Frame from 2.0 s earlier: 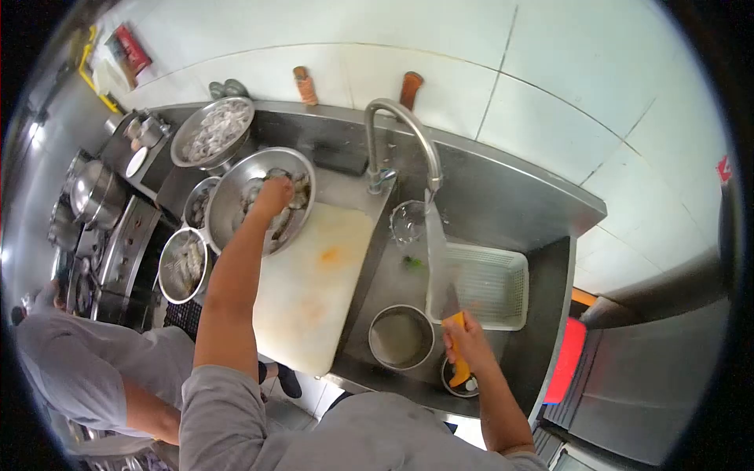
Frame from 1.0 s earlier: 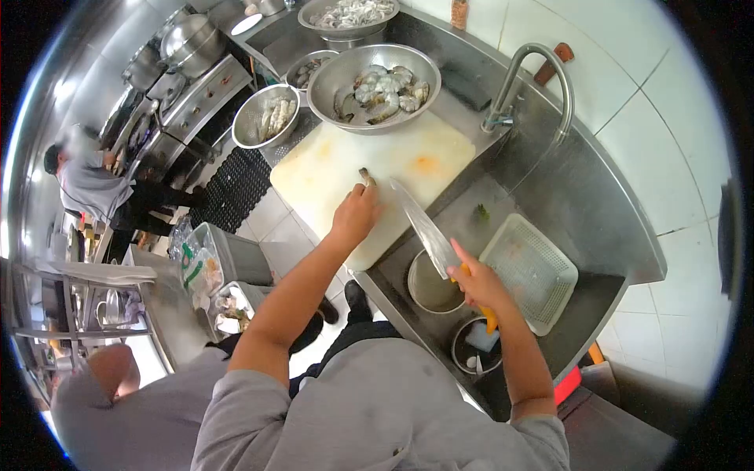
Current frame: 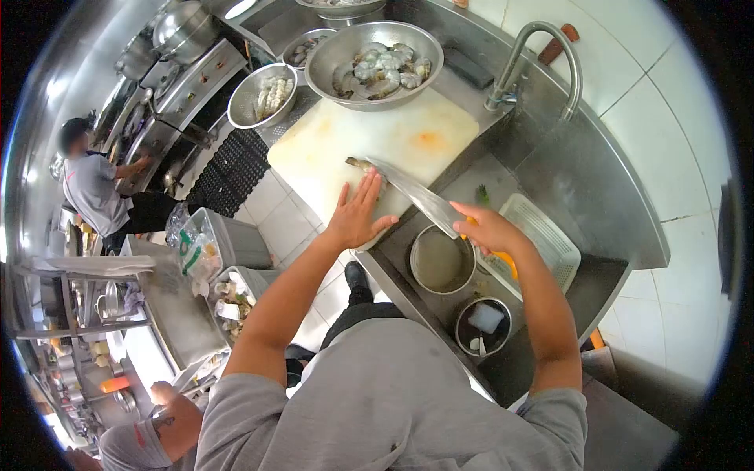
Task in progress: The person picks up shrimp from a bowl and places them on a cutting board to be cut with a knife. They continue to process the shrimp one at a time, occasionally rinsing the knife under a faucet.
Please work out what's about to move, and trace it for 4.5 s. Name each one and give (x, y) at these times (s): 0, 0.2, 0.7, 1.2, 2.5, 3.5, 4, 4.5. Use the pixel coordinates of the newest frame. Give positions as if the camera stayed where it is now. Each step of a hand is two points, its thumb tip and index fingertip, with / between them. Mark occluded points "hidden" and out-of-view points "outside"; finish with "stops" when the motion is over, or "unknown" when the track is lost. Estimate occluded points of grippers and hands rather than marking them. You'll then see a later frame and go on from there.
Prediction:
large knife with orange handle: (442, 212) (446, 235) (425, 275) (470, 281) (468, 279) (461, 272) (450, 265) (448, 266)
raw peeled shrimp with tail: (366, 167) (365, 168) (368, 169) (370, 171) (389, 179) (381, 198) (377, 195) (364, 186)
left hand: (396, 221)/(376, 175) (396, 221)/(375, 175) (398, 221)/(375, 174) (384, 195)/(376, 184) (541, 179)/(539, 173) (364, 192)/(391, 175) (368, 180)/(380, 163) (375, 192)/(380, 177)
right hand: (455, 225)/(451, 202) (460, 253)/(460, 225) (438, 304)/(445, 273) (478, 314)/(489, 287) (472, 304)/(484, 280) (464, 297)/(475, 277) (450, 297)/(461, 274) (452, 293)/(456, 286)

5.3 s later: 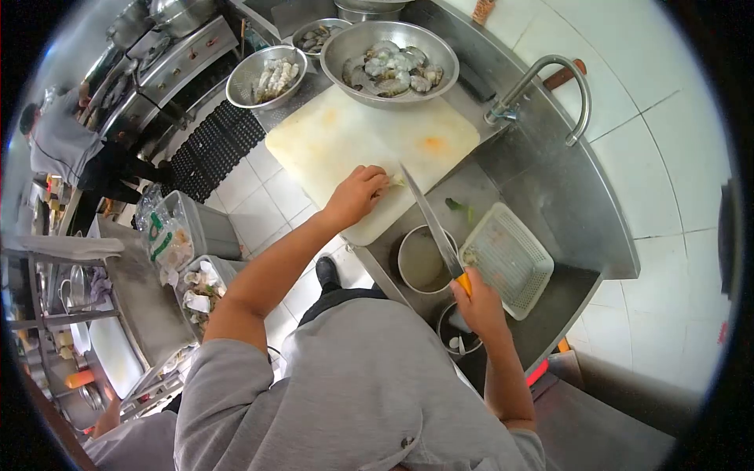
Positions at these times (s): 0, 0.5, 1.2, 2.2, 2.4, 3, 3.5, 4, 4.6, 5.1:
large knife with orange handle: (448, 252) (450, 250) (432, 220) (440, 235) (425, 216) (437, 235) (437, 230) (419, 218) (423, 227) (433, 244)
right hand: (453, 286)/(466, 272) (460, 285)/(471, 270) (444, 255)/(457, 249) (454, 270)/(465, 263) (439, 250)/(450, 244) (453, 270)/(463, 263) (454, 270)/(464, 262) (436, 253)/(447, 247) (439, 261)/(449, 253) (452, 281)/(464, 272)

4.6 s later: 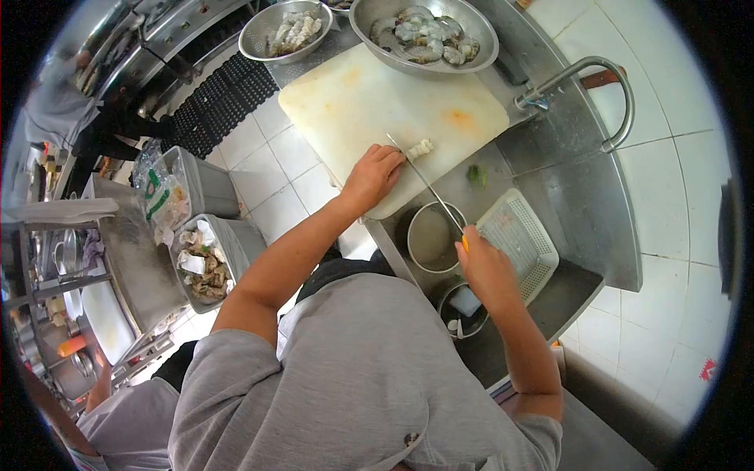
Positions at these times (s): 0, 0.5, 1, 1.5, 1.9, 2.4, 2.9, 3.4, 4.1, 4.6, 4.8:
large knife with orange handle: (445, 208) (455, 227) (438, 208) (446, 227) (435, 215) (426, 203) (477, 235) (456, 257) (568, 232) (487, 252) (490, 248)
raw peeled shrimp with tail: (413, 152) (411, 153) (411, 152) (408, 154) (409, 154) (408, 155) (409, 157) (410, 159) (418, 150) (333, 16) (304, 14)
left hand: (399, 169)/(403, 159) (395, 171)/(398, 162) (394, 171)/(397, 161) (390, 171)/(393, 163) (390, 172)/(393, 163) (391, 173)/(392, 166) (428, 143)/(425, 137) (505, 180)/(520, 164) (409, 160)/(402, 151) outside/(332, 10) (316, 16)/(326, 21)
right hand: (459, 246)/(470, 239) (470, 269)/(483, 261) (453, 246)/(465, 238) (461, 270)/(474, 261) (450, 256)/(463, 247) (441, 244)/(454, 237) (476, 273)/(487, 265) (454, 287)/(463, 283) (555, 255)/(548, 258) (481, 282)/(484, 285) (483, 278)/(486, 282)

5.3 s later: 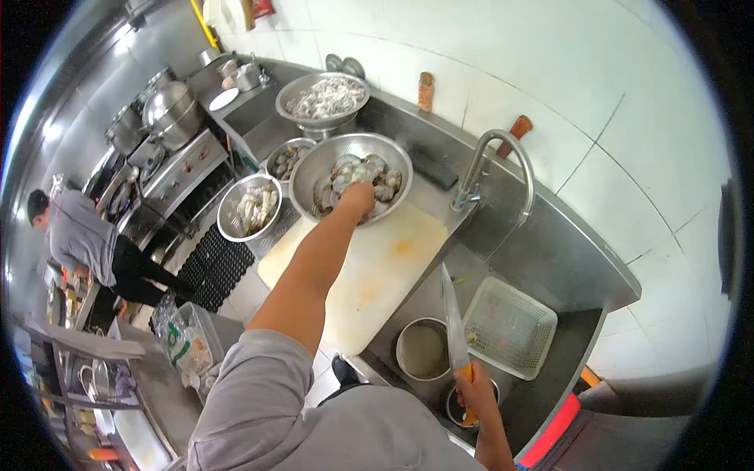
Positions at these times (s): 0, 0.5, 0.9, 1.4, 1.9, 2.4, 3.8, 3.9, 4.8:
large knife with orange handle: (458, 346) (489, 323) (469, 338) (432, 340) (427, 322) (423, 319) (452, 373) (455, 371) (438, 369)
raw peeled shrimp with tail: hidden (375, 166) (367, 290) (366, 276) (371, 287) (370, 284) (371, 286) (371, 286) (370, 293)
left hand: (367, 197)/(366, 193) (372, 180)/(367, 176) (369, 274)/(374, 270) (386, 292)/(373, 278) (365, 296)/(356, 277) (386, 328)/(373, 290) (377, 308)/(367, 293) (376, 309)/(369, 297) (366, 292)/(373, 277)
right hand: (457, 374)/(461, 371) (483, 356)/(487, 359) (472, 367)/(475, 366) (442, 355)/(445, 334) (439, 338)/(437, 314) (437, 331)/(432, 308) (462, 398)/(468, 373) (464, 397)/(471, 371) (443, 394)/(451, 377)

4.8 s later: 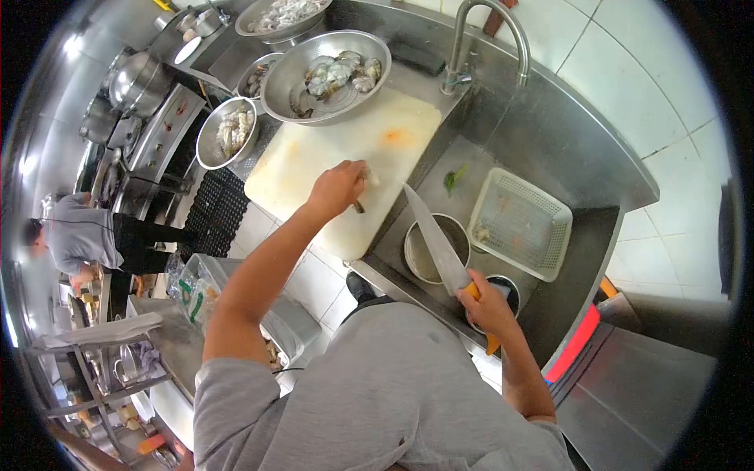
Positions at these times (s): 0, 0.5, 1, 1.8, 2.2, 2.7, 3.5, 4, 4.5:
large knife with orange handle: (450, 266) (451, 259) (437, 237) (436, 221) (417, 207) (428, 221) (409, 212) (416, 221) (426, 232)
left hand: (358, 187)/(364, 170) (364, 197)/(366, 181) (359, 195)/(353, 189) (364, 197)/(370, 178) (365, 197)/(371, 179) (365, 201)/(369, 183) (361, 205)/(364, 188) (361, 204)/(362, 191) (358, 207)/(358, 196)
right hand: (458, 294)/(465, 275) (456, 290)/(464, 274) (444, 264)/(455, 252) (456, 251)/(466, 240) (436, 236)/(445, 227) (452, 252)/(460, 242) (435, 242)/(443, 232) (441, 251)/(450, 243) (454, 264)/(464, 254)

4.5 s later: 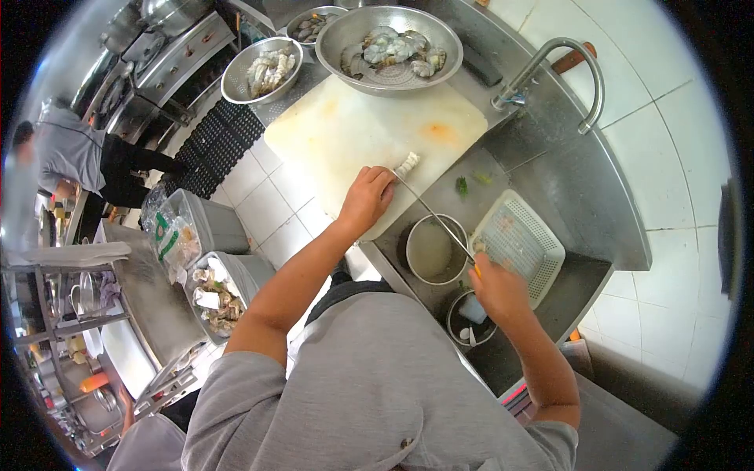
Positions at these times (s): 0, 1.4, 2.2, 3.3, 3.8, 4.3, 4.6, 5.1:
large knife with orange handle: (451, 234) (436, 233) (477, 243) (467, 257) (460, 250) (457, 233) (451, 210) (446, 197)
raw peeled shrimp with tail: hidden hidden hidden hidden (430, 52) (391, 147) (390, 160) (388, 154)
left hand: (389, 188)/(394, 178) (383, 192)/(384, 183) (408, 177)/(400, 167) (421, 75)/(431, 66) (423, 65)/(423, 51) (392, 172)/(395, 150) (380, 182)/(365, 159) (402, 198)/(389, 157)
right hand: (470, 273)/(482, 266) (454, 271)/(466, 265) (480, 283)/(490, 278) (466, 290)/(475, 284) (463, 277)/(466, 274) (470, 250)/(466, 224) (465, 224)/(459, 200) (460, 206)/(452, 185)

